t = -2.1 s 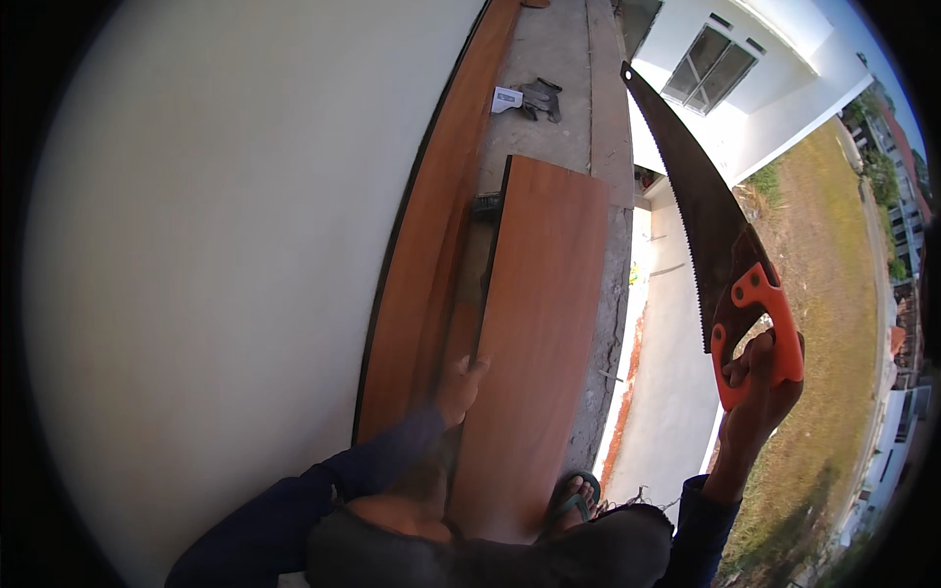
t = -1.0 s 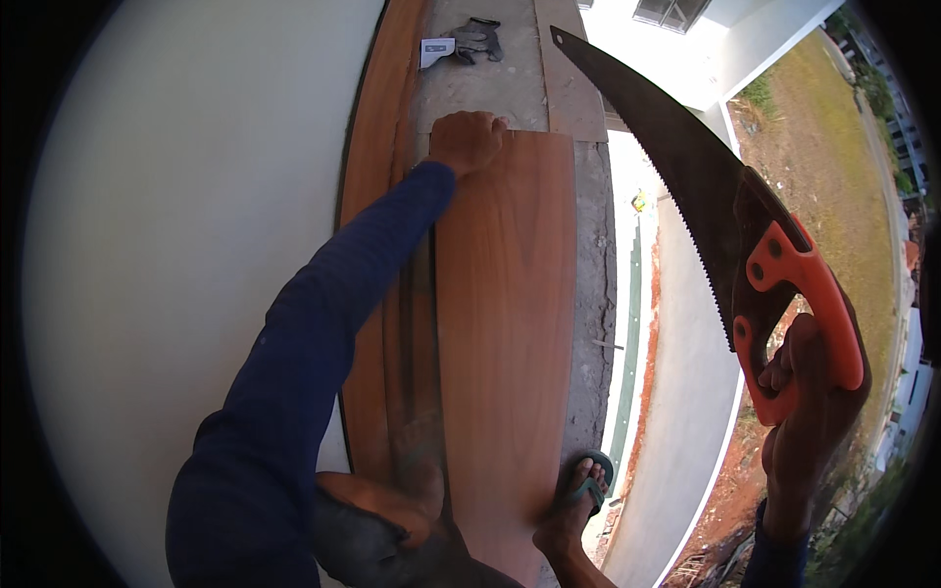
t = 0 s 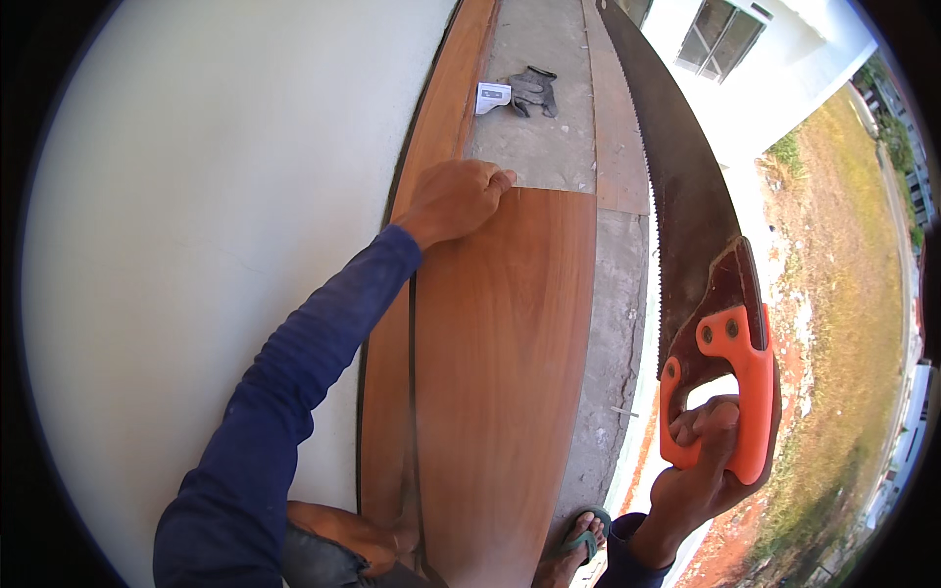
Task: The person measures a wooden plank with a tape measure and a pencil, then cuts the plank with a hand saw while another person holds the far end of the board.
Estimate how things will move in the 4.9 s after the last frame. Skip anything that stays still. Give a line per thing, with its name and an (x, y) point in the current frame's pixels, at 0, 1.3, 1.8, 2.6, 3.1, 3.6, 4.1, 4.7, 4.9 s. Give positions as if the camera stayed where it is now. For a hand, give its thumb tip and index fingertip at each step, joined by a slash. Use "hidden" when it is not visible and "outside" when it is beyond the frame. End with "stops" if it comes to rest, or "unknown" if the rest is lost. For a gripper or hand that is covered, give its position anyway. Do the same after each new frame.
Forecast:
hand saw with orange handle: (694, 243) (532, 312) (527, 321) (527, 266) (566, 281) (537, 312) (535, 300) (587, 287) (548, 329)
wide brown wooden plank: (497, 375) (497, 394) (492, 397) (498, 400) (506, 401) (508, 396) (513, 399) stops
left hand: (511, 175)/(493, 191) (513, 199)/(496, 205) (515, 200)/(498, 205) (517, 200)/(501, 207) (517, 209)/(508, 214) (520, 199)/(504, 205) stops
right hand: (727, 401)/(711, 414) (530, 438)/(563, 407) (517, 442)/(546, 415) (530, 360)/(550, 330) (562, 404)/(593, 371) (538, 439)/(570, 407) (538, 419)/(567, 388) (584, 417)/(611, 383) (556, 455)/(587, 420)

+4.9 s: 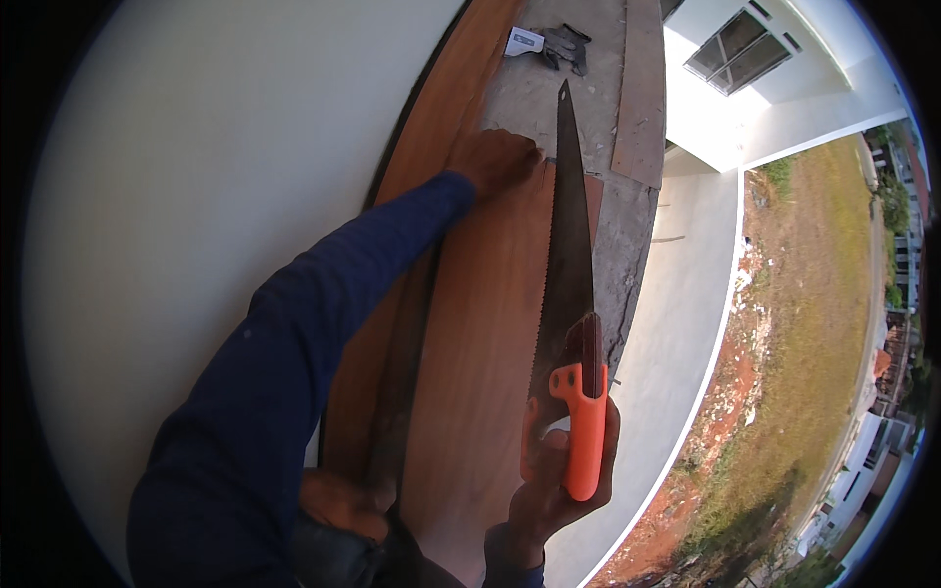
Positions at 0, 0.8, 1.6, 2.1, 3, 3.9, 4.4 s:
hand saw with orange handle: (569, 287) (557, 258) (548, 324) (554, 227) (559, 228) (553, 297) (547, 331)
left hand: (537, 153)/(520, 157) (539, 149)/(522, 153) (542, 154)/(527, 159) (546, 149)/(529, 153) (551, 147)/(533, 149) (553, 146)/(536, 146) (560, 147)/(547, 148)
right hand: (567, 425)/(595, 390) (559, 378)/(585, 342) (537, 460)/(574, 426) (549, 342)/(578, 314) (551, 337)/(578, 308) (549, 415)/(584, 384) (527, 447)/(564, 420)

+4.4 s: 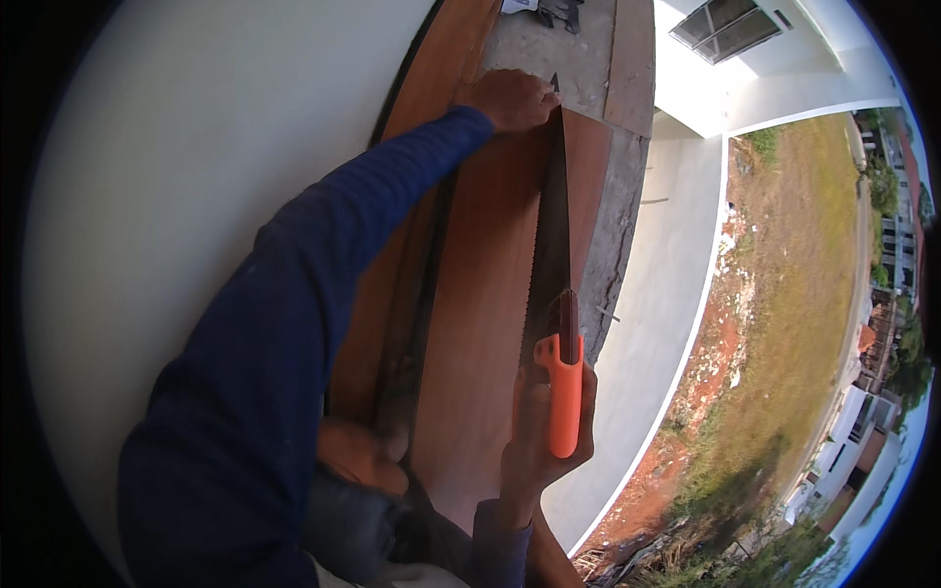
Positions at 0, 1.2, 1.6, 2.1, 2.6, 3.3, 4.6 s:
hand saw with orange handle: (553, 265) (547, 222) (527, 354) (530, 298) (523, 345) (514, 386) (510, 372)
wide brown wooden plank: (500, 301) (496, 305) (491, 311) (489, 313) (489, 324) stops
left hand: (554, 99)/(539, 101) (550, 93)/(533, 96) (550, 95)/(530, 97) (546, 98)/(529, 99) (556, 97)/(538, 98) (548, 97)/(528, 93) (540, 100)/(520, 101)
right hand: (540, 381)/(573, 354) (538, 338)/(567, 309) (506, 488)/(542, 465) (514, 423)/(549, 399) (506, 450)/(537, 427) (492, 513)/(524, 488) (484, 495)/(522, 479)

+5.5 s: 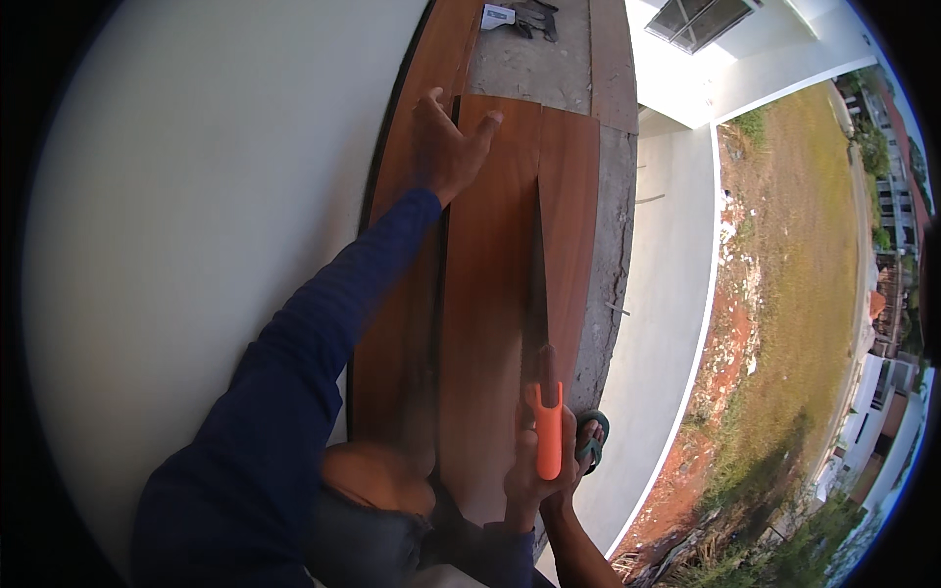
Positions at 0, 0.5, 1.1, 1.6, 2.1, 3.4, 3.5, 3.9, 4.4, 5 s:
hand saw with orange handle: (540, 316) (558, 128) (562, 274) (566, 150) (564, 303) (554, 248) (554, 306) (547, 186) (556, 294) (549, 165)
wide brown wooden plank: (515, 294) (517, 243) (523, 248) (521, 244) (521, 255) (516, 250) (513, 254) (510, 248) (521, 253) (511, 264)
left hand: (496, 119)/(445, 92) (508, 169)/(489, 164) (507, 146)/(490, 147) (505, 143)/(489, 149) (504, 146)/(489, 144) (496, 151)/(478, 151) (500, 149)/(480, 148) (497, 145)/(482, 144) (509, 148)/(491, 146) (498, 194)/(482, 181)
right hand: (527, 427)/(558, 402) (568, 208)/(582, 185) (568, 399)/(601, 369) (566, 240)/(588, 215) (564, 422)/(595, 394) (562, 350)/(582, 325) (561, 413)/(585, 383) (552, 265)/(571, 243) (555, 393)/(581, 368) (559, 237)/(576, 215)

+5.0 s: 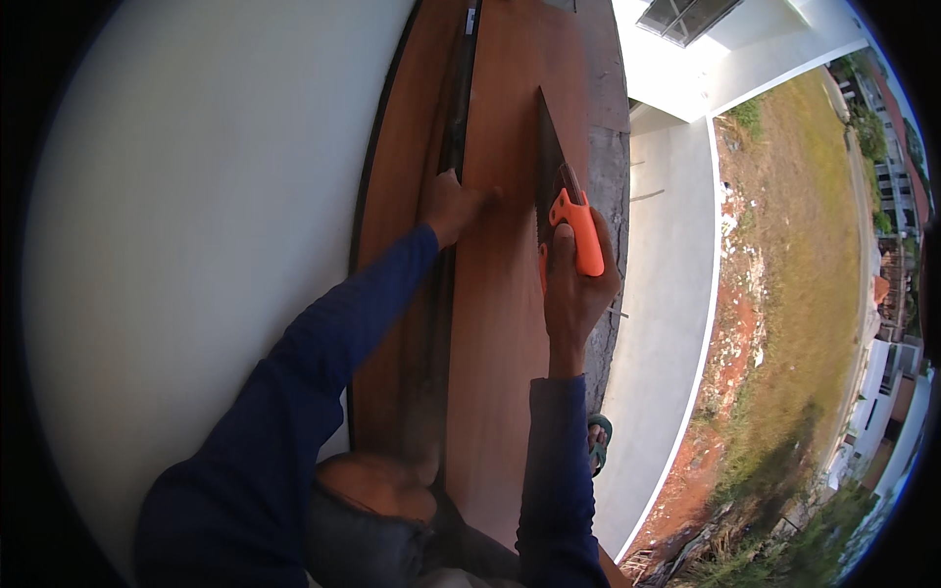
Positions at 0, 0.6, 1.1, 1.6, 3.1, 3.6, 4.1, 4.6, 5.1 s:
hand saw with orange handle: (554, 154) (563, 265) (546, 143) (560, 276) (557, 255) (558, 329) (551, 158) (563, 274) (554, 142)
wide brown wooden plank: (518, 262) (522, 243) (514, 234) (522, 248) (523, 244) (530, 249) (526, 249) (532, 256) (529, 247)
left hand: (502, 190)/(485, 178) (506, 131)/(487, 125) (499, 129)/(481, 122) (507, 128)/(491, 124) (507, 115)/(485, 111) (508, 109)/(484, 106) (511, 167)/(493, 155) (516, 175)/(498, 162) (509, 166)/(498, 159)
right hand: (568, 231)/(585, 207) (575, 383)/(608, 344) (552, 226)/(574, 197) (575, 383)/(603, 348) (566, 365)/(592, 336) (556, 452)/(590, 418) (554, 235)/(578, 207) (566, 398)/(605, 367) (562, 234)/(583, 206)

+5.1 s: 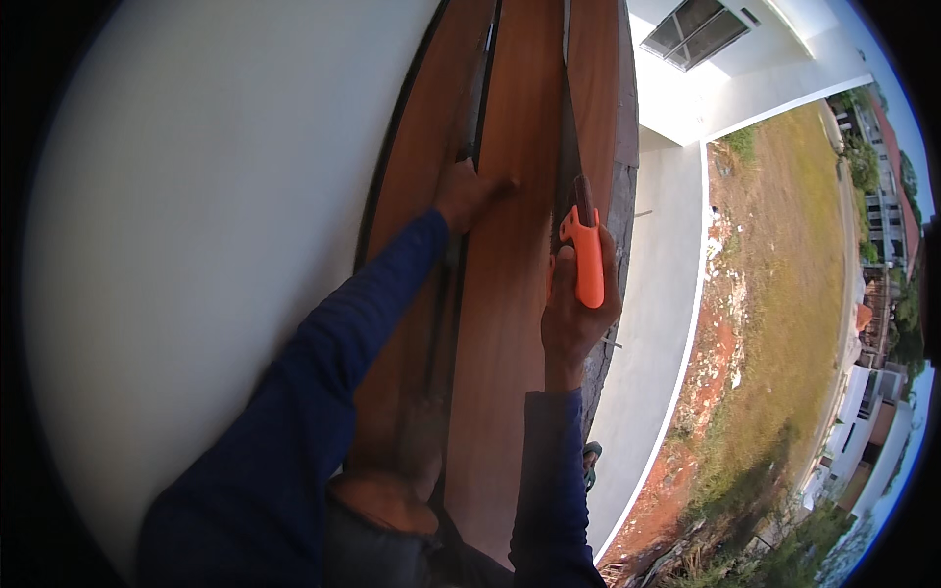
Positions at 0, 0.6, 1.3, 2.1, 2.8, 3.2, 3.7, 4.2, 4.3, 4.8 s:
hand saw with orange handle: (572, 165) (563, 256) (559, 276) (558, 411) (574, 231) (561, 401) (562, 245) (566, 383) (567, 398) (569, 242)
wide brown wooden plank: (529, 268) (527, 278) (526, 286) (528, 311) (539, 298) (527, 304) (527, 299) (535, 305) stops
left hand: (515, 183)/(503, 173) (517, 173)/(498, 164) (515, 166)/(498, 155) (519, 228)/(495, 205) (523, 216)/(507, 196) (525, 208)/(505, 190) (520, 235)/(502, 211) (526, 241)/(502, 217) (530, 239)/(507, 213) (526, 236)/(510, 213)
right hand: (573, 261)/(596, 233) (566, 357)/(594, 331) (550, 381)/(581, 352) (535, 522)/(582, 492) (565, 334)/(596, 305) (547, 517)/(582, 491) (562, 330)/(586, 301) (555, 494)/(589, 465) (552, 516)/(585, 489) (566, 335)/(591, 303)

